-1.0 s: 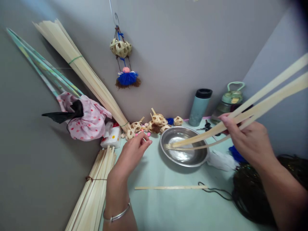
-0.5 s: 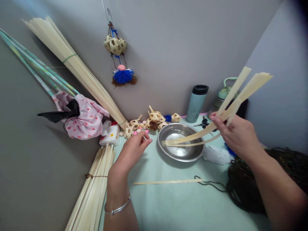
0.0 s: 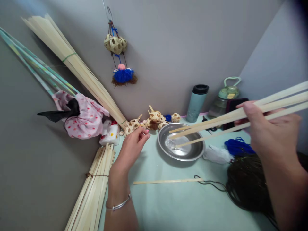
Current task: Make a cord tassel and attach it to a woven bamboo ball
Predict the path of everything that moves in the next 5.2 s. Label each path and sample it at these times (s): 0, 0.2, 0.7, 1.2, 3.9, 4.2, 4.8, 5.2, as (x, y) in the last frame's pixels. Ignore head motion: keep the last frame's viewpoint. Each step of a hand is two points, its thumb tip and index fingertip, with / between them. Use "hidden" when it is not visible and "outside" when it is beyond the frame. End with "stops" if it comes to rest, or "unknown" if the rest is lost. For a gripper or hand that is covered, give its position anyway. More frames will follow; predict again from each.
bunch of long bamboo strips: (243, 114) (245, 114) (248, 112) (248, 112) (233, 114) (201, 140) (130, 174) (146, 179)
short thin bamboo strip: (169, 181) (169, 181) (169, 181) (169, 181) (169, 181) (169, 181) (164, 223) (180, 184)
left hand: (149, 135)/(149, 137) (150, 135)/(150, 137) (170, 137)/(167, 131) (171, 137)/(170, 140) (212, 152)/(206, 140) (171, 132)/(176, 133) (128, 153)/(127, 159) (137, 186)/(131, 197)
right hand: (245, 104)/(238, 105) (249, 104)/(244, 103) (262, 98)/(261, 101) (257, 99)/(251, 103) (286, 104)/(274, 109) (212, 126)/(200, 131) (197, 202)/(194, 211) (205, 196)/(203, 195)

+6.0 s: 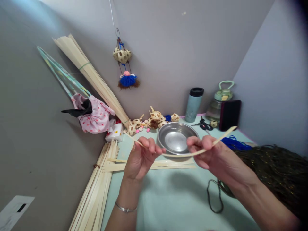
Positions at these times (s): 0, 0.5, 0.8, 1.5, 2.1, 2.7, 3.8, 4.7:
short thin bamboo strip: (180, 155) (175, 171) (179, 176) (181, 184) (188, 166) (190, 158) (183, 145) (185, 146)
left hand: (138, 141)/(148, 147) (173, 161)/(169, 164) (184, 173)/(178, 175) (183, 187)/(181, 193) (182, 156)/(180, 169) (188, 153)/(190, 164) (175, 145)/(180, 155) (179, 152)/(184, 149)
right hand: (213, 141)/(206, 151) (185, 178)/(188, 191) (183, 181)/(189, 192) (182, 182)/(191, 186) (184, 150)/(188, 155) (187, 143)/(190, 140) (188, 143)/(189, 144) (193, 148)/(197, 157)

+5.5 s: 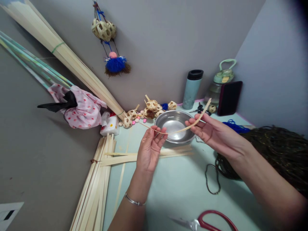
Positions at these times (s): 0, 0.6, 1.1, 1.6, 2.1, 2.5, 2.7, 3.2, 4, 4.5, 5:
short thin bamboo strip: (179, 131) (172, 128) (171, 129) (172, 130) (171, 131) (162, 130) (164, 124) (175, 156) (181, 168) (194, 153) (197, 156)
short thin bamboo strip: hidden hidden (174, 126) (175, 126) (226, 103) hidden hidden hidden hidden hidden hidden
left hand: (152, 128)/(155, 128) (148, 132)/(149, 130) (148, 131)/(147, 133) (148, 131)/(150, 127) (135, 128)/(136, 128) (127, 129)/(129, 126) (131, 128)/(134, 124) (156, 139)/(157, 143) (182, 162)/(185, 169) (184, 150)/(195, 151) (196, 162)/(201, 158)
right hand: (200, 113)/(196, 116) (196, 118)/(195, 119) (193, 120)/(192, 121) (195, 118)/(197, 123) (230, 102)/(229, 99) (210, 126)/(200, 119) (193, 140)/(183, 124) (192, 140)/(194, 154) (183, 156)/(188, 163) (186, 132)/(187, 138) (188, 134)/(189, 141)

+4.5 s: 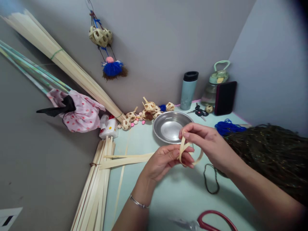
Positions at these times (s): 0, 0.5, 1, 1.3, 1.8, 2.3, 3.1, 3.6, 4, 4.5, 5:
short thin bamboo strip: (190, 153) (193, 156) (193, 151) (195, 149) (189, 141) (182, 138) (186, 139) (182, 147) (179, 147) (175, 142) (181, 144)
left hand: (180, 150)/(192, 151) (192, 161)/(197, 157) (193, 155)/(195, 154) (191, 153)/(195, 153) (180, 144)/(182, 148) (176, 141)/(181, 141) (191, 152)/(193, 153) (184, 146)/(183, 145) (182, 149)/(184, 151) (175, 141)/(177, 139) (175, 145)/(170, 136)
right hand: (182, 132)/(183, 138) (183, 134)/(184, 141) (190, 130)/(188, 136) (192, 128)/(188, 133) (192, 125)/(186, 125) (184, 134)/(183, 136) (188, 129)/(185, 133) (179, 145)/(181, 141) (181, 148)/(180, 148) (176, 142)/(179, 144) (180, 138)/(182, 141)

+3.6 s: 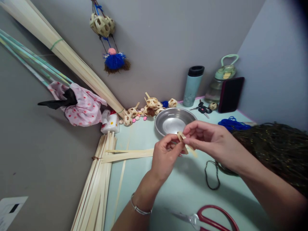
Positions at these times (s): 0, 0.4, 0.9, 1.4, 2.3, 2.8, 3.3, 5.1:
short thin bamboo strip: (186, 143) (183, 143) (178, 138) (185, 140) (191, 159) (181, 132) (179, 135) (169, 132)
left hand: (187, 142)/(186, 141) (186, 145)/(188, 147) (178, 137)/(181, 135) (179, 141)/(173, 132) (185, 155)/(189, 160) (173, 138)/(174, 144) (177, 139)/(179, 140) (167, 137)/(169, 140)
right hand: (182, 141)/(184, 136) (184, 144)/(184, 144) (179, 138)/(182, 140) (184, 133)/(185, 137) (185, 151)/(189, 156) (182, 142)/(176, 120) (178, 142)/(176, 125) unknown

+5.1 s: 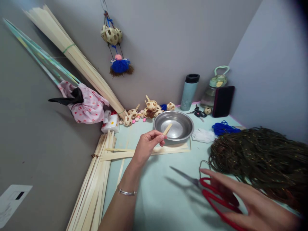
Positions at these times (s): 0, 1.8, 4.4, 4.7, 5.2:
short thin bamboo strip: (167, 130) (174, 139) (161, 129) (159, 127) (172, 130)
small green thread spool: hidden hidden hidden (231, 110) (179, 138)
left hand: (165, 135)/(167, 138) (166, 140)/(167, 146) (154, 128)/(156, 134) (156, 127)/(158, 131) (172, 133)/(173, 137)

